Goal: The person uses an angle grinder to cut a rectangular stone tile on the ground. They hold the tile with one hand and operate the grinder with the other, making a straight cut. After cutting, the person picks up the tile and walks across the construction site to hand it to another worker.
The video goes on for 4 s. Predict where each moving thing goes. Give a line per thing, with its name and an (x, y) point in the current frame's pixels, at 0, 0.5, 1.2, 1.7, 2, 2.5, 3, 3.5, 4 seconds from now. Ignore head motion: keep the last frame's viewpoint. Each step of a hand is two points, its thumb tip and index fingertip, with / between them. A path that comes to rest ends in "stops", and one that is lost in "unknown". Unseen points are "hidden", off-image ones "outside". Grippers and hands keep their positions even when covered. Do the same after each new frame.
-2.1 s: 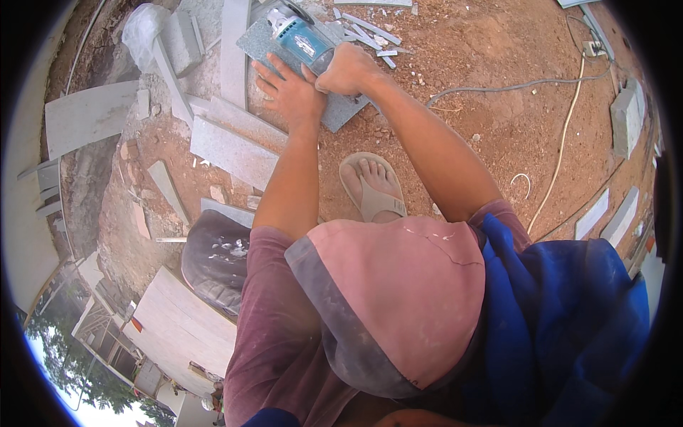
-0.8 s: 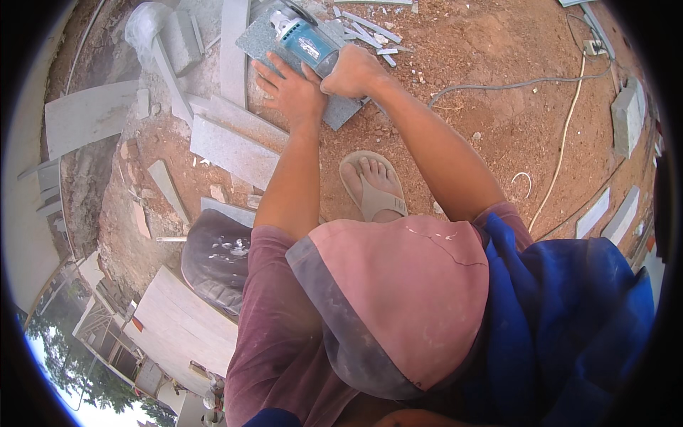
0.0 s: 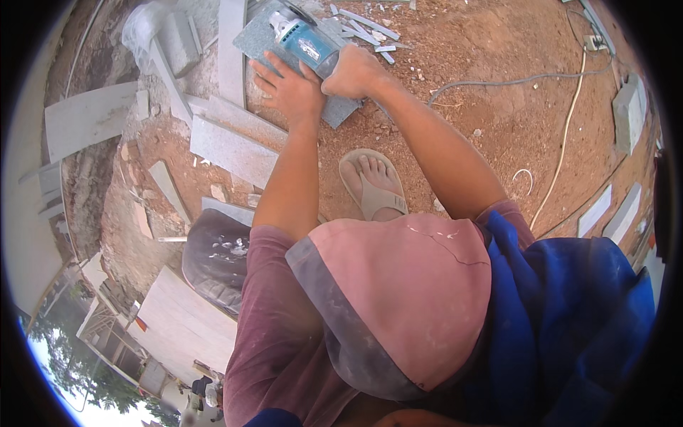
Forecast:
teal angle grinder: (304, 42) (307, 45) (307, 46) (309, 48) (310, 48) (312, 49) (314, 51) (317, 52) (319, 55)
right hand: (336, 85)/(348, 78) (339, 87)/(350, 79) (341, 90)/(351, 82) (342, 92)/(353, 85) (342, 92)/(353, 85) (342, 93)/(356, 84) (349, 94)/(357, 88) stops

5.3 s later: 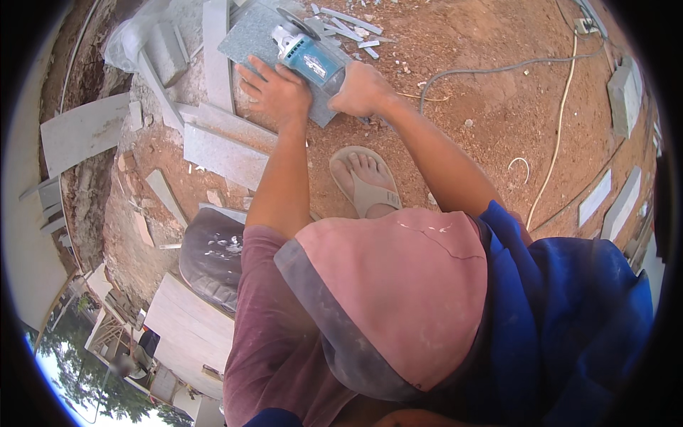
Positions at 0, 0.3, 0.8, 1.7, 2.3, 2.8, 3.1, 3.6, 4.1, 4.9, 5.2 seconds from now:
teal angle grinder: (309, 59) (309, 59) (312, 61) (317, 63) (318, 66) (322, 67) (324, 68) (326, 70) (328, 72) stops
right hand: (344, 100)/(354, 93) (341, 99)/(353, 91) (344, 103)/(357, 95) (347, 107)/(361, 99) (349, 108)/(362, 100) (351, 112)/(366, 102) (352, 115)/(367, 103) (354, 114)/(368, 105) (356, 116)/(370, 107) stops

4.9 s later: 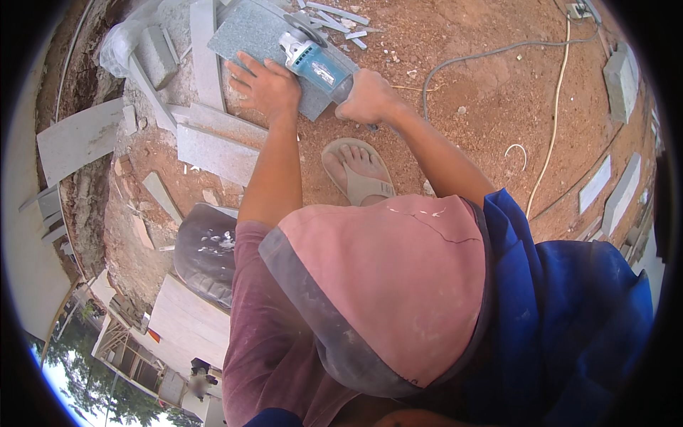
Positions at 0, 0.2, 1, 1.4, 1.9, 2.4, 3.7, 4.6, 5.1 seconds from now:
teal angle grinder: (317, 65) (319, 67) (322, 70) (323, 71) (323, 71) (326, 73) (330, 78) (335, 82) (335, 83)
right hand: (347, 110)/(363, 98) (349, 110)/(363, 99) (353, 113)/(367, 99) (353, 114)/(367, 100) (353, 116)/(368, 102) (355, 118)/(369, 106) (358, 124)/(373, 111) (365, 126)/(377, 118) (365, 130)/(376, 121)

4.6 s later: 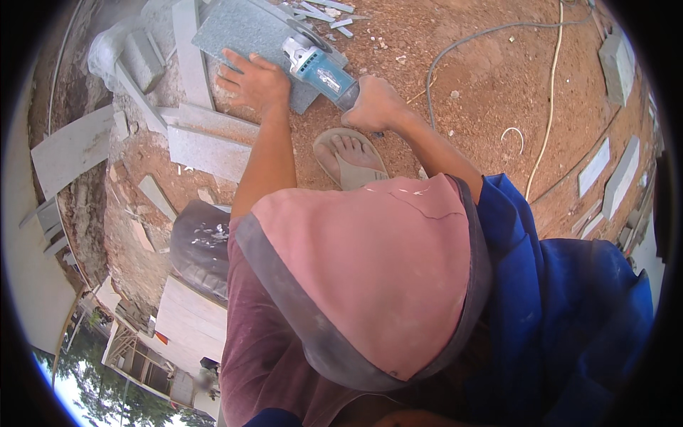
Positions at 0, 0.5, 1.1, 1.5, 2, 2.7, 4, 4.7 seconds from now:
teal angle grinder: (322, 73) (323, 74) (326, 77) (326, 77) (329, 81) (332, 84) (335, 89) (338, 91)
right hand: (355, 115)/(367, 106) (355, 119)/(367, 110) (357, 120)/(368, 109) (357, 123)/(369, 107) (360, 123)/(371, 115) (360, 126)/(373, 117) (358, 134)/(377, 124) (362, 137)/(378, 124)

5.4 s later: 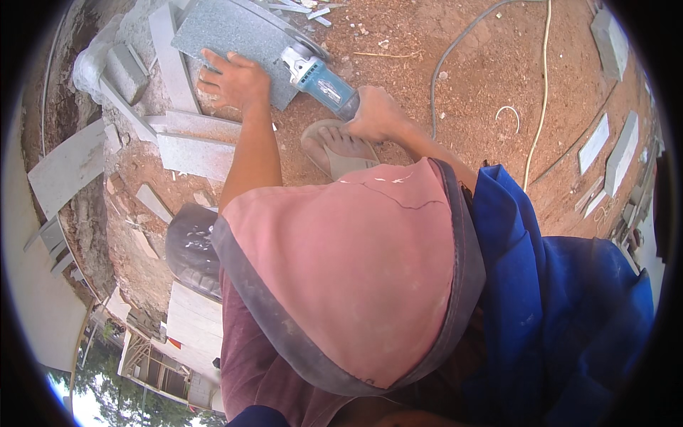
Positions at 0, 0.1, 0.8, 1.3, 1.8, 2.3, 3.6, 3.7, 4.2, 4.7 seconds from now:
teal angle grinder: (322, 83) (325, 83) (357, 29) (323, 12) (307, 54) (319, 81) (327, 88) (329, 88) outside outside
right hand: (350, 127)/(366, 113) (352, 127)/(367, 114) (370, 81)/(382, 62) (342, 60)/(356, 44) (333, 97)/(348, 78) (347, 122)/(363, 104) (353, 131)/(368, 113) (353, 129)/(368, 113) (328, 13)/(342, 12) (329, 24)/(347, 19)

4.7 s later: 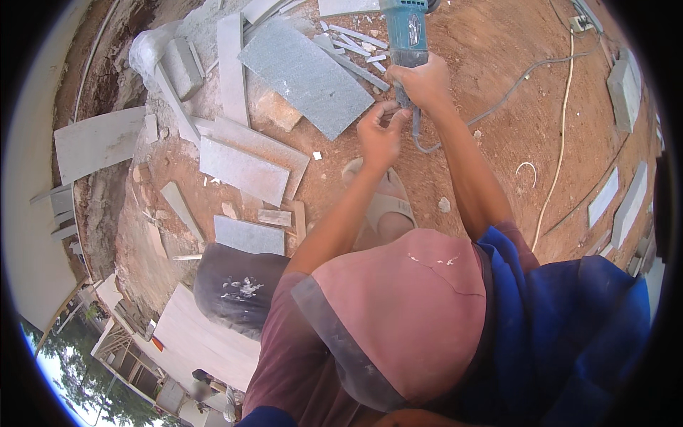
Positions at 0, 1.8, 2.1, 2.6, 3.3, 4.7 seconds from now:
teal angle grinder: (407, 23) (418, 47) (412, 46) (412, 46) (413, 46) (406, 48)
left hand: (405, 111)/(401, 104) (331, 107)/(282, 99) (356, 106)/(293, 96) (370, 102)/(301, 92) (373, 100)/(304, 91) (373, 100)/(307, 90)
right hand: (389, 71)/(403, 68) (418, 81)/(445, 75) (410, 79)/(444, 71) (408, 76)/(442, 69) (410, 77)/(443, 68) (407, 82)/(436, 64)

